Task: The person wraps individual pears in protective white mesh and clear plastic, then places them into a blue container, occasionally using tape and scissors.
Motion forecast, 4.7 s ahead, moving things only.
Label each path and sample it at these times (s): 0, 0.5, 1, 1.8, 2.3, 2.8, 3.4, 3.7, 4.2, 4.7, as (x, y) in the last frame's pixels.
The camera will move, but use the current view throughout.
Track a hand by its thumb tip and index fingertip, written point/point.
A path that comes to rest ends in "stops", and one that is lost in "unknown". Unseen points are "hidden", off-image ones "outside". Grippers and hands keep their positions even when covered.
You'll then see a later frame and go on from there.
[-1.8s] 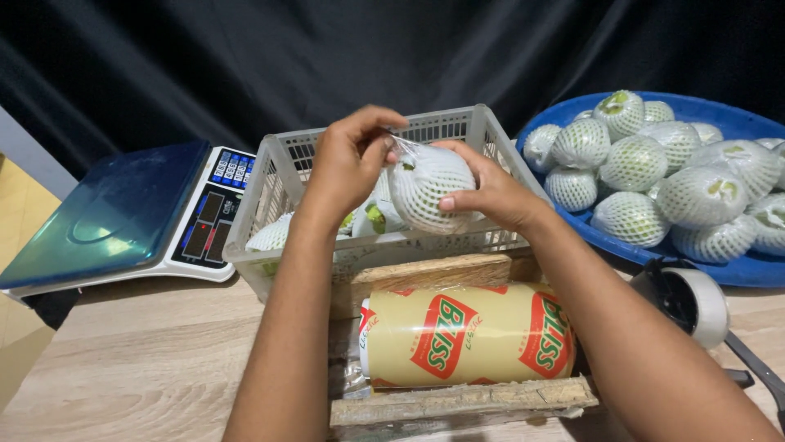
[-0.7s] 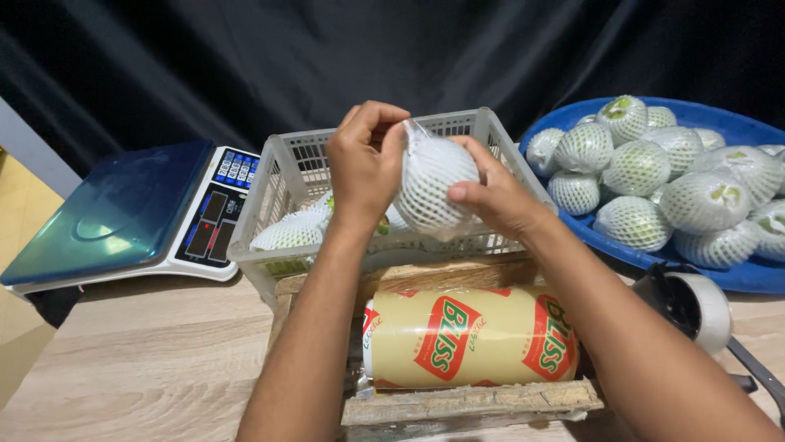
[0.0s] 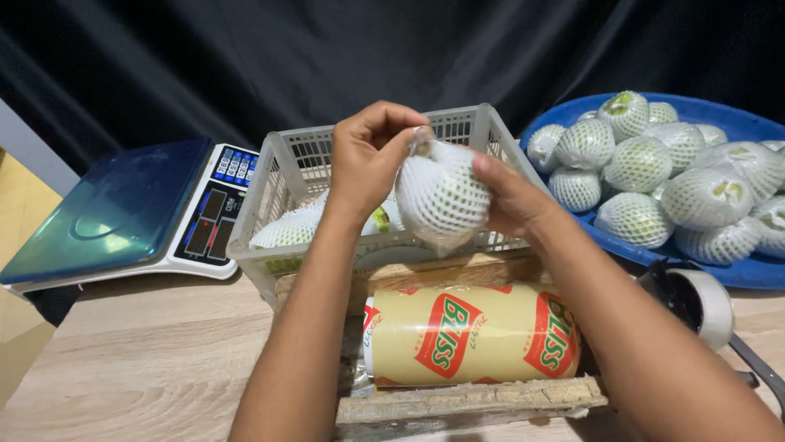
green pear in white foam mesh and clear plastic: (443, 193) (432, 185) (431, 188) (459, 224) (427, 192) (458, 162) (463, 158) (461, 155) (577, 178) (642, 250)
left hand: (425, 132)/(429, 117) (410, 116)/(416, 107) (416, 133)/(424, 118) (444, 148)/(439, 127) (423, 145)/(427, 127) (436, 151)/(427, 153) (455, 157)/(404, 155) (451, 149)/(448, 162) (564, 207)/(572, 188) (701, 283)/(600, 254)
right hand: (465, 154)/(421, 153) (488, 122)/(460, 143) (461, 161)/(445, 161) (484, 136)/(416, 165) (420, 216)/(437, 145) (432, 186)/(479, 135) (439, 187)/(492, 131) (431, 195)/(485, 121) (668, 396)/(730, 366) (671, 410)/(670, 379)

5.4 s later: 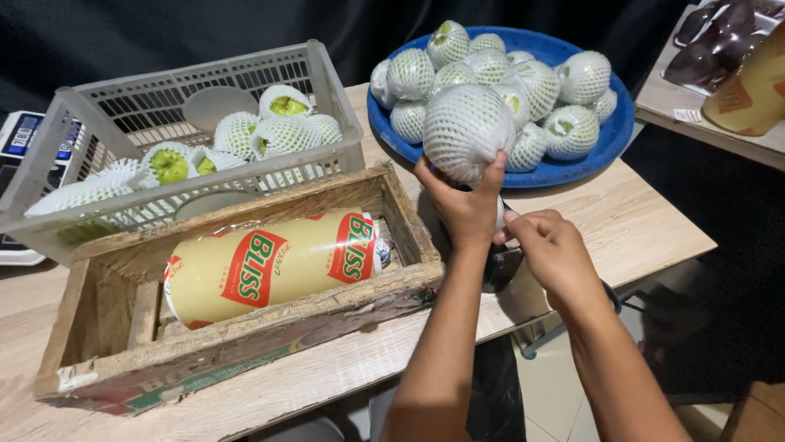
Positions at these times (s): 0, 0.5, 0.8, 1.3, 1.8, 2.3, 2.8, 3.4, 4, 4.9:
green pear in white foam mesh and clear plastic: (469, 134) (467, 132) (467, 129) (520, 90) (322, 83) (281, 85) (285, 87) (290, 91) (287, 90) (302, 95)
left hand: (505, 155)/(435, 146) (498, 151)/(439, 149) (497, 149)/(441, 146) (532, 114)/(429, 70) (332, 89)/(295, 60) (291, 76)/(263, 53) (295, 88)/(267, 53) (306, 96)/(267, 56) (291, 79)/(265, 58) (289, 82)/(272, 58)
right hand: (504, 212)/(497, 233) (521, 271)/(510, 288) (535, 283)/(522, 299) (556, 254)/(543, 259) (371, 109)/(345, 51) (303, 84)/(279, 37) (305, 99)/(282, 52) (314, 100)/(292, 60) (318, 93)/(293, 54) (325, 109)/(338, 63)

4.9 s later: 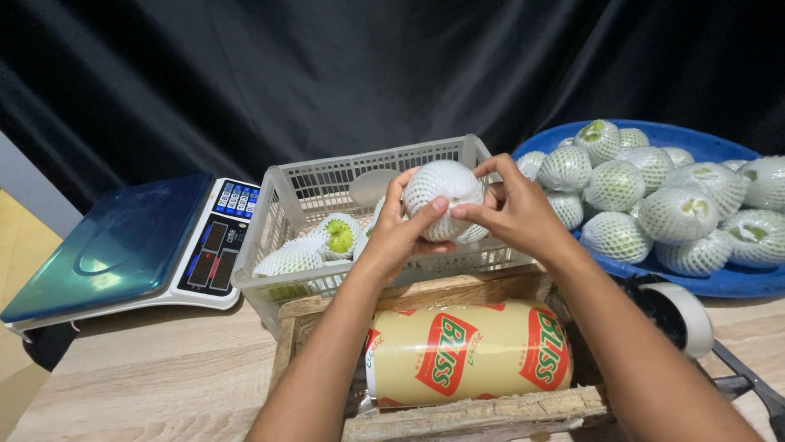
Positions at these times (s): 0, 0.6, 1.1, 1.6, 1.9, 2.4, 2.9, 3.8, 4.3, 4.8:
green pear in white foam mesh and clear plastic: (443, 200) (436, 197) (455, 191) (458, 206) (459, 208) (460, 206) (457, 204) (456, 204) (458, 207) (459, 199)
left hand: (443, 196)/(419, 169) (438, 194)/(413, 169) (466, 237)/(456, 164) (446, 213)/(438, 183) (411, 180)/(417, 180) (433, 214)/(436, 199) (400, 172)/(400, 172) (396, 173)/(400, 175) (416, 201)/(418, 194) (399, 175)/(408, 178)
right hand: (460, 212)/(474, 175) (474, 199)/(466, 172) (444, 211)/(462, 158) (461, 234)/(464, 161) (460, 235)/(459, 166) (457, 232)/(457, 166) (456, 226)/(459, 168) (458, 230)/(459, 164) (460, 235)/(461, 167) (459, 223)/(467, 158)

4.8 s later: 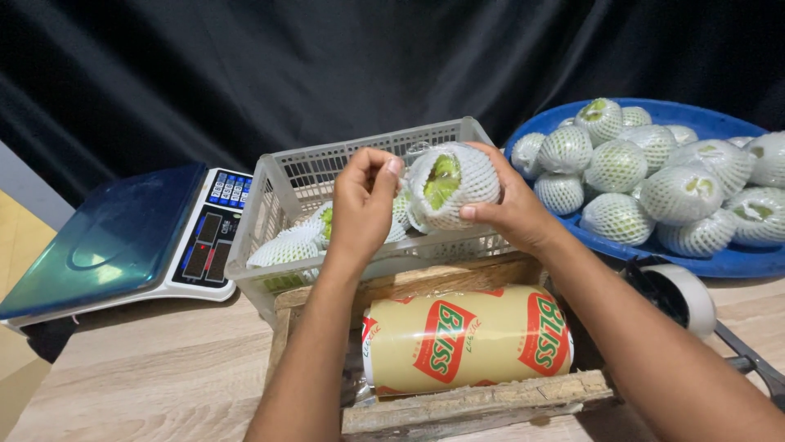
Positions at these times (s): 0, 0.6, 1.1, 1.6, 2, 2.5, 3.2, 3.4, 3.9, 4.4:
left hand: (390, 162)/(400, 165) (400, 185)/(406, 185) (398, 159)/(405, 164) (406, 191)/(422, 176) (387, 163)/(392, 153) (386, 174)/(387, 148) (403, 161)/(409, 149) (398, 176)/(410, 163) (399, 163)/(402, 165) (386, 161)/(389, 160)
right hand: (454, 210)/(461, 142) (459, 212)/(463, 144) (457, 197)/(466, 137) (449, 202)/(460, 142) (436, 208)/(451, 148) (435, 220)/(452, 151) (444, 200)/(456, 140) (444, 203)/(455, 140) (443, 204)/(453, 144) (432, 214)/(440, 151)

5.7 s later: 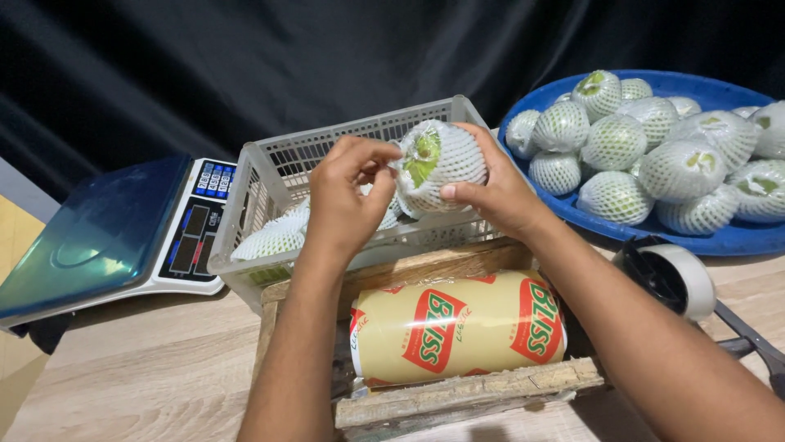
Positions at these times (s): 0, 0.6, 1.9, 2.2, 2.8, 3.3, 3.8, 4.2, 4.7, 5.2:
green pear in white foam mesh and clear plastic: (442, 167) (429, 168) (427, 172) (421, 170) (417, 169) (421, 165) (470, 166) (440, 157) (448, 161) (437, 157)
left hand: (382, 168)/(397, 153) (375, 149)/(378, 148) (396, 174)/(402, 157) (381, 164)/(386, 157) (373, 162)/(380, 155) (375, 149)/(386, 140) (429, 111)/(448, 108) (393, 119)/(399, 112) (412, 116)/(417, 108) (392, 110)/(396, 102)
right hand: (438, 189)/(449, 123) (423, 200)/(440, 128) (412, 208)/(434, 133) (408, 206)/(430, 130) (411, 204)/(428, 131) (449, 157)/(438, 124) (508, 131)/(457, 130) (426, 191)/(469, 105) (459, 151)/(452, 125) (508, 113)/(471, 121)

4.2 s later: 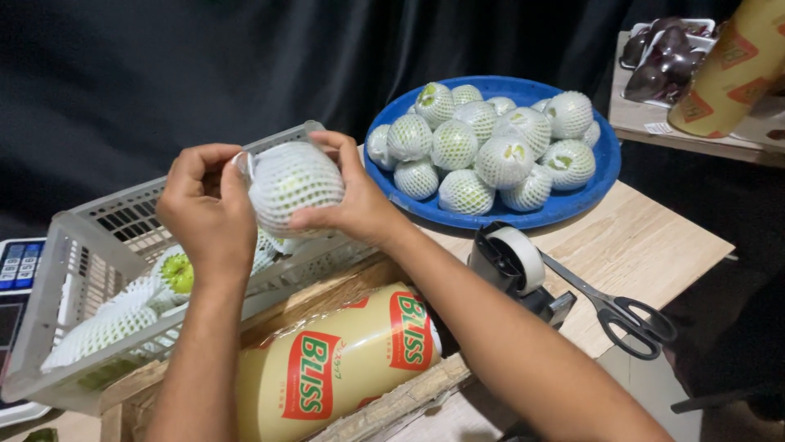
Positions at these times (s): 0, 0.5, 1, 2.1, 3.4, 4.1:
green pear in white foam mesh and clear plastic: (296, 188) (303, 191) (292, 188) (302, 182) (309, 185) (301, 172)
left hand: (233, 159)/(235, 151) (250, 153)/(251, 145) (228, 150)/(228, 141) (253, 151)/(250, 143) (262, 144)/(257, 140) (257, 145)/(245, 145)
right hand: (289, 225)/(314, 132) (311, 179)/(303, 153) (351, 135)/(322, 146) (337, 148)/(312, 147) (346, 128)/(290, 183) (336, 158)/(304, 168)

